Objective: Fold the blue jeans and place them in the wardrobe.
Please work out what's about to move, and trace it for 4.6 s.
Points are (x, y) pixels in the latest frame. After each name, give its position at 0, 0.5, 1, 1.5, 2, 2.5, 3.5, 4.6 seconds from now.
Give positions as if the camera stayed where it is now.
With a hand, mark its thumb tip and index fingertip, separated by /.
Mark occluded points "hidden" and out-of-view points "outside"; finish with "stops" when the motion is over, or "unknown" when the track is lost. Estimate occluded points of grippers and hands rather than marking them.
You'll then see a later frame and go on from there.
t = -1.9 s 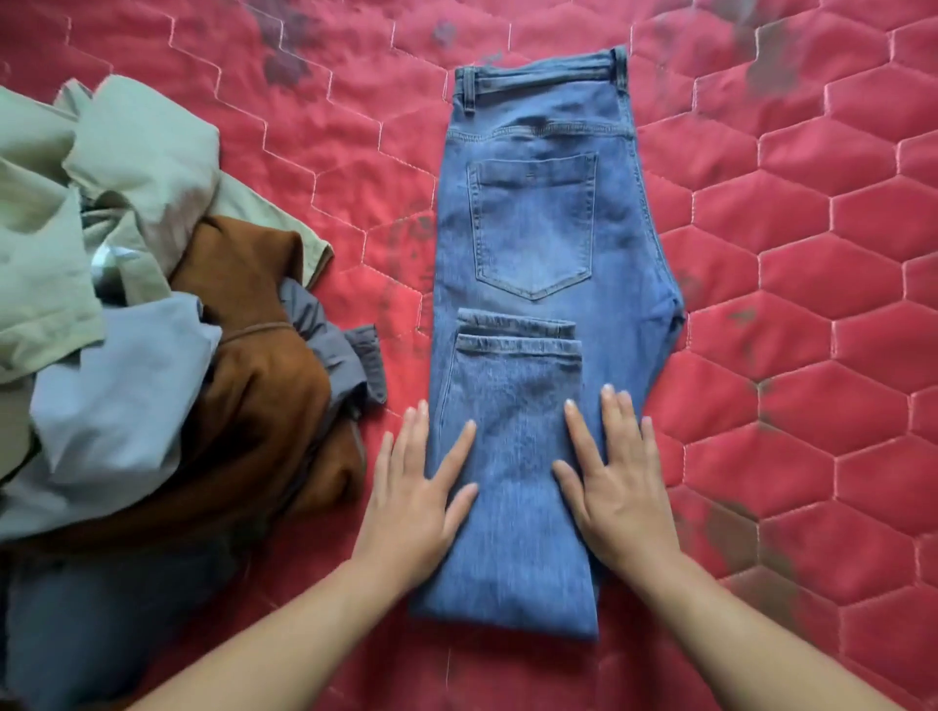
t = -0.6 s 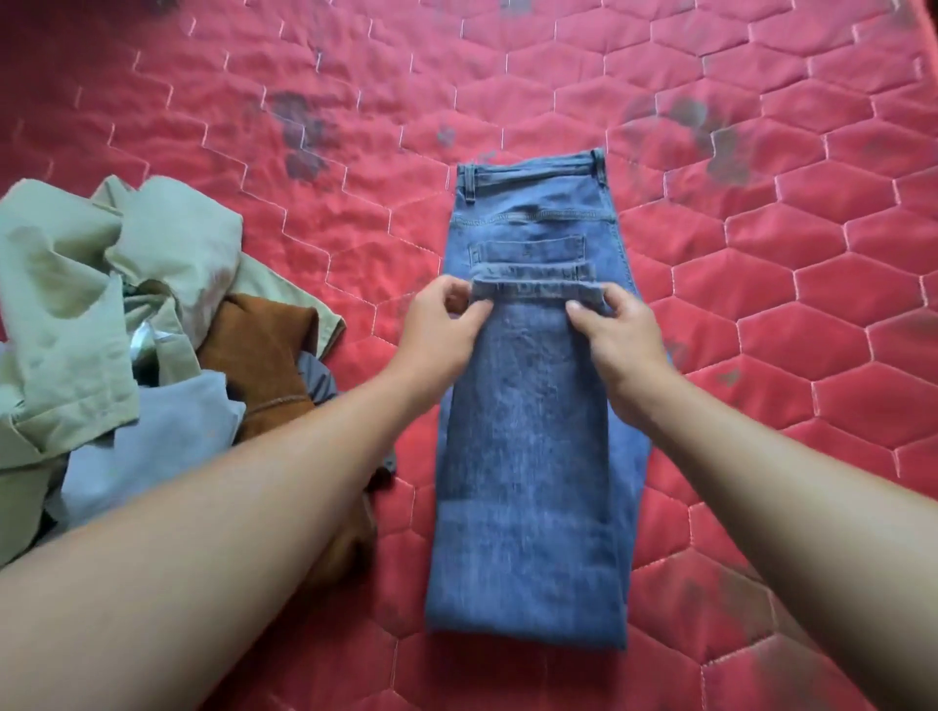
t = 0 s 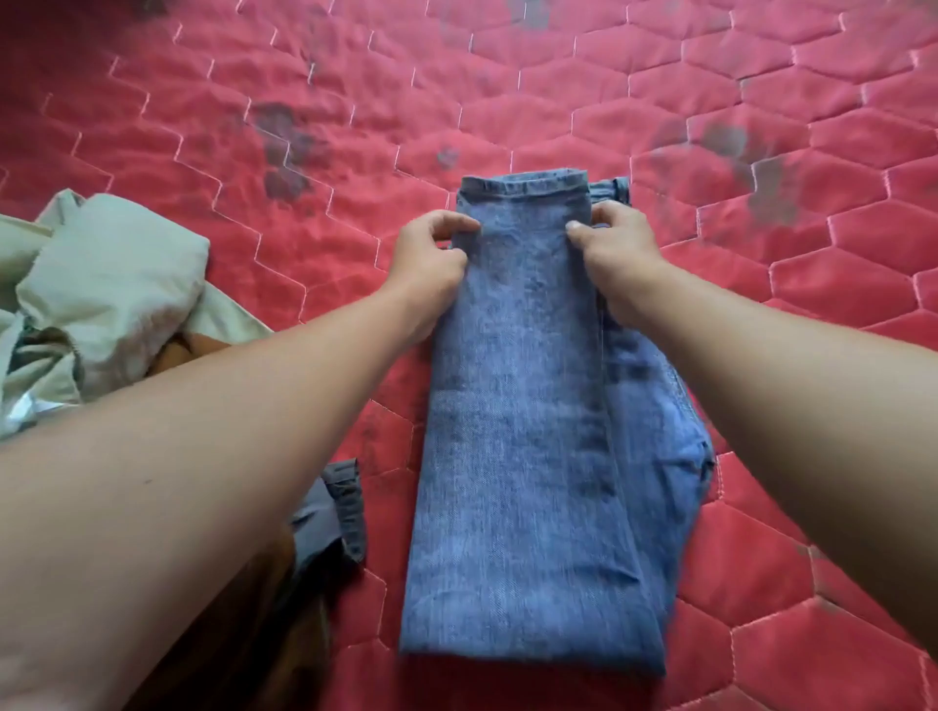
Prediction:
blue jeans: (539, 432) (537, 419) (545, 392) (552, 419) (535, 507) (538, 613) (536, 408) (542, 414)
left hand: (451, 274)/(482, 237) (505, 268)/(495, 220) (509, 416)/(500, 353) (502, 551)/(484, 477) outside/(431, 661) outside/(398, 695) (472, 357)/(469, 265) (510, 381)/(478, 304)
right hand: (565, 231)/(564, 228) (530, 270)/(550, 216) (525, 412)/(554, 348) (538, 548)/(577, 477) outside/(572, 695) outside/(665, 710) (590, 355)/(632, 287) (563, 396)/(585, 332)

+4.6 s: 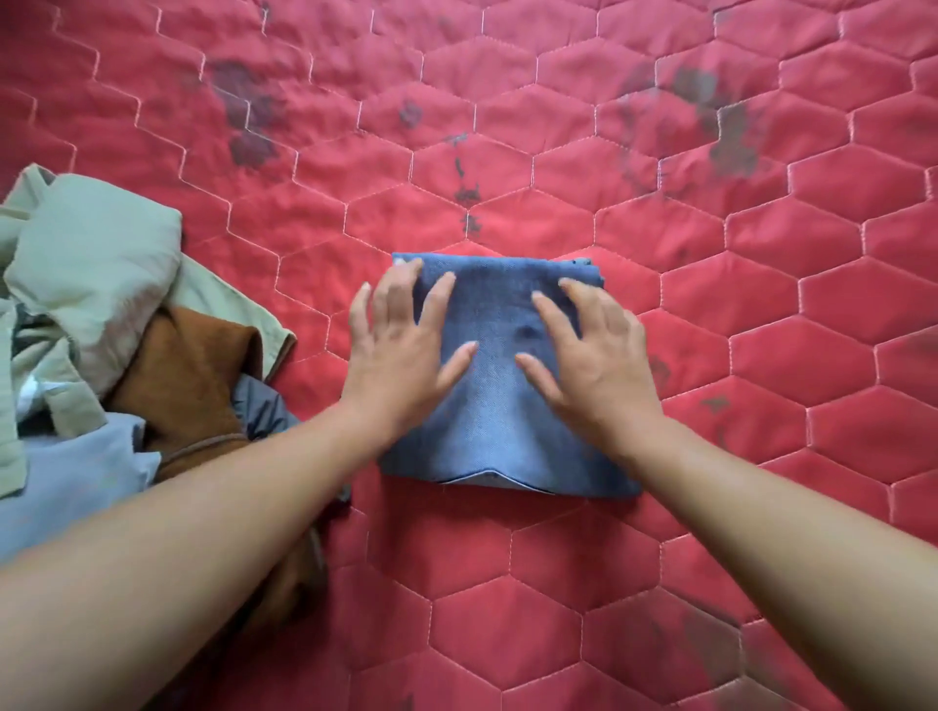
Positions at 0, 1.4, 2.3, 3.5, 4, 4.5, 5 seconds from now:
blue jeans: (501, 374) (867, 425) (770, 441) (801, 473) hidden hidden hidden
left hand: (471, 345)/(440, 273) (742, 501)/(781, 455) (737, 419)/(731, 353) (736, 428)/(725, 390) unknown
right hand: (520, 357)/(542, 296) (927, 550)/(937, 474) (793, 435)/(801, 382) (916, 500)/(832, 449) unknown

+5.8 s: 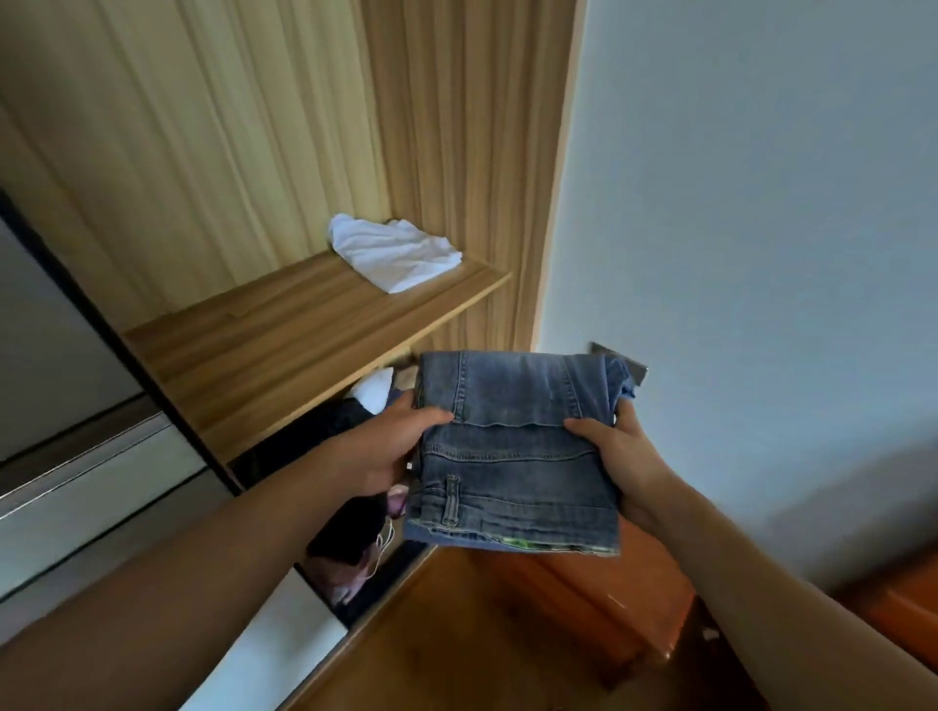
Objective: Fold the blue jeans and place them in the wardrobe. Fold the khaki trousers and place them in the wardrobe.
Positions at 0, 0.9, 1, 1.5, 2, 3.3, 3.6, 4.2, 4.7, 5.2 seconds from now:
blue jeans: (516, 449) (314, 313) (296, 306) (207, 306) (192, 320) (202, 313) (202, 313) hidden hidden hidden
left hand: (455, 417)/(455, 396) (272, 322)/(254, 311) (261, 328)/(242, 315) (163, 338)/(127, 316) (164, 322)/(134, 316) (283, 410)/(275, 429) (236, 610)/(226, 633) outside unknown
right hand: (567, 421)/(582, 399) (335, 292)/(335, 280) (323, 294)/(314, 282) (235, 302)/(226, 282) (191, 324)/(188, 308) (317, 367)/(323, 366) (291, 501)/(298, 493) outside unknown

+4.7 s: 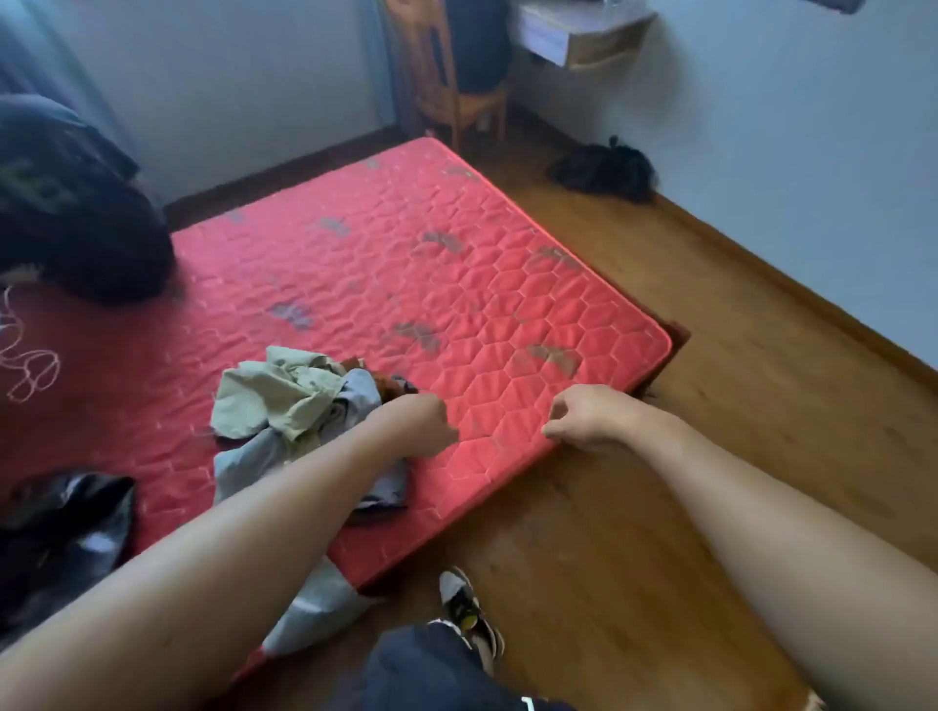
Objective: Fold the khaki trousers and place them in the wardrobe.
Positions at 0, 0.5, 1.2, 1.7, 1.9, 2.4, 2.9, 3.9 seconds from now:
khaki trousers: (278, 399) (278, 399) (278, 399) (272, 376) (265, 320) (306, 206) (344, 158) (440, 201)
left hand: (453, 429)/(431, 438) (284, 415)/(282, 424) (299, 451)/(300, 442) (205, 361)/(215, 342) (138, 240)/(153, 229) (225, 224)/(229, 161) outside (304, 198)/(312, 186)
right hand: (542, 432)/(553, 433) (367, 371)/(381, 374) (333, 410)/(327, 413) (253, 313)/(251, 306) (198, 184)/(194, 177) outside outside (515, 16)/(488, 5)

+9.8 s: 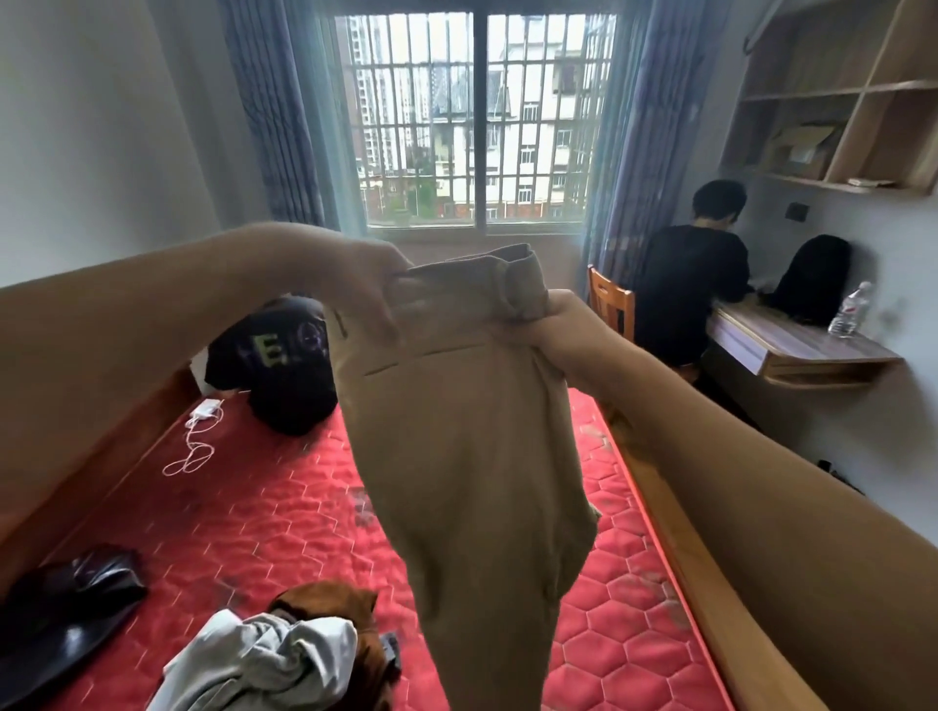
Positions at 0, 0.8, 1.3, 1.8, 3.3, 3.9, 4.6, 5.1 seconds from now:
khaki trousers: (469, 476) (416, 616) (476, 553) (468, 579) (471, 622) (466, 668) (473, 651) (476, 645)
right hand: (503, 337)/(493, 333) (548, 335)/(534, 330) (518, 433)/(519, 437) (506, 497)/(506, 503) (469, 613)/(478, 593) (497, 670)/(510, 669) (515, 618)/(513, 621) (523, 599)/(524, 596)

